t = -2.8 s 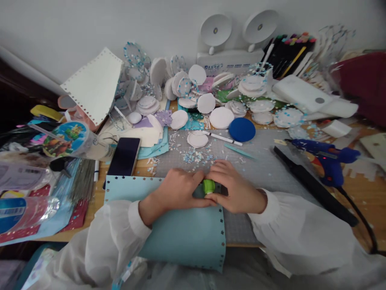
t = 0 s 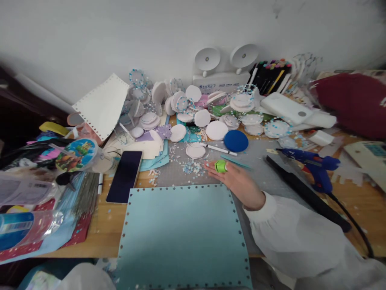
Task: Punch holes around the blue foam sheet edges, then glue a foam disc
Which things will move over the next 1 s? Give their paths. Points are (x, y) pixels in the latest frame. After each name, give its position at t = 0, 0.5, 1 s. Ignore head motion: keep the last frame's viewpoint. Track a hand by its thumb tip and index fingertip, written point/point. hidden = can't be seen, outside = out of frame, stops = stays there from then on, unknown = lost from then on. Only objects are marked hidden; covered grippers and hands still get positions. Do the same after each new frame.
right hand: (225, 163)/(213, 165) (226, 164)/(213, 161) (219, 170)/(210, 162)

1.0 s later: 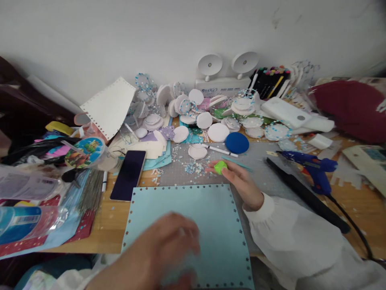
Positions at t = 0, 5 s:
right hand: (221, 169)/(212, 162) (246, 160)/(245, 157)

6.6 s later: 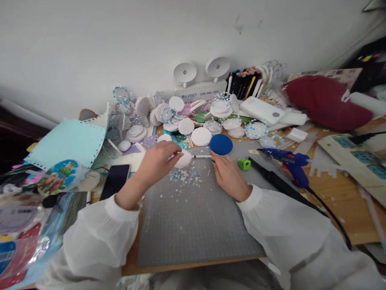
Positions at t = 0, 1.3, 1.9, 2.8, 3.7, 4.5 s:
teal tweezers: hidden (210, 177) (212, 161) (202, 174) stops
white foam disc with wire loops: (183, 159) (191, 212) stops
left hand: (181, 155)/(181, 154) (195, 230)/(196, 188) (185, 215)/(188, 178) (154, 182)/(161, 176) (158, 185)/(166, 183) (161, 184)/(168, 182)
right hand: (214, 164)/(207, 162) (206, 181)/(206, 178) (205, 165)/(208, 163) (197, 178)/(198, 177) (198, 179)/(198, 179) (197, 176)/(198, 175)

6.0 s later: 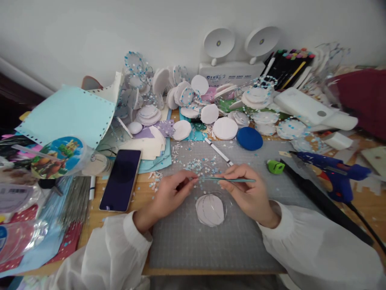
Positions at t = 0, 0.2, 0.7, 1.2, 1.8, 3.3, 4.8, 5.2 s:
left hand: (195, 181)/(196, 179) (194, 180)/(195, 179) (194, 180)/(196, 177) (195, 182)/(198, 179) (194, 181)/(197, 179) (195, 181)/(199, 180) (193, 180)/(196, 180) (199, 193)/(199, 189)
right hand: (222, 182)/(226, 181) (224, 180)/(230, 178) (223, 182)/(228, 179) (223, 180)/(227, 179) (225, 177)/(231, 177) (224, 182)/(230, 180) (225, 183)/(231, 180) (226, 189)/(231, 187)

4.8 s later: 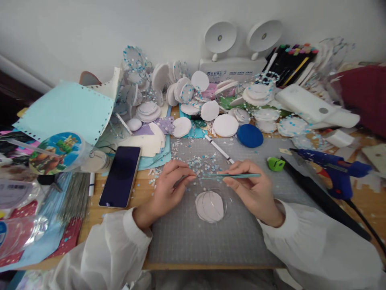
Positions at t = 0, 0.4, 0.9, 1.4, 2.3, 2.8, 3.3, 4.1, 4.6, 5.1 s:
teal tweezers: (236, 176) (238, 181) (237, 183) (241, 174) outside (182, 289) (187, 226) (190, 214) stops
blue hot glue gun: (337, 167) (337, 167) (337, 167) (337, 167) (337, 167) (335, 167) outside (243, 167) (246, 170) (244, 171)
left hand: (192, 177)/(195, 177) (199, 189)/(199, 185) (202, 192)/(200, 188) (192, 184)/(198, 183) (223, 271)/outside (194, 248)/(188, 270) (198, 195)/(191, 212) (202, 193)/(190, 212) (201, 195)/(190, 213) (201, 196)/(188, 213)
right hand: (225, 179)/(230, 177) (225, 185)/(231, 183) (228, 186)/(233, 184) (233, 177)/(238, 177) (308, 228)/(301, 221) (314, 175)/(337, 182) (298, 169)/(334, 180) (232, 178)/(243, 182) (235, 179)/(245, 184) (238, 180)/(245, 187)

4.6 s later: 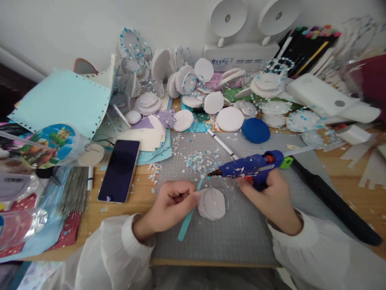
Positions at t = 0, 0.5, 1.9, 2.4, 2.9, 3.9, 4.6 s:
teal tweezers: (190, 213) (189, 214) (187, 215) (188, 214) (194, 222) (296, 187) (276, 163)
blue hot glue gun: (252, 167) (248, 168) (385, 156) (357, 173) stops
left hand: (202, 192)/(190, 211) (202, 194)/(188, 211) (202, 192)/(187, 208) (202, 192)/(190, 207) (198, 189)/(200, 206) (225, 232)/(219, 177) (211, 229)/(213, 195)
right hand: (239, 176)/(250, 181) (242, 177)/(249, 184) (340, 163)/(370, 171) (326, 179)/(343, 179) (301, 233)/(300, 226) (256, 175)/(261, 176) (262, 164)/(265, 166)

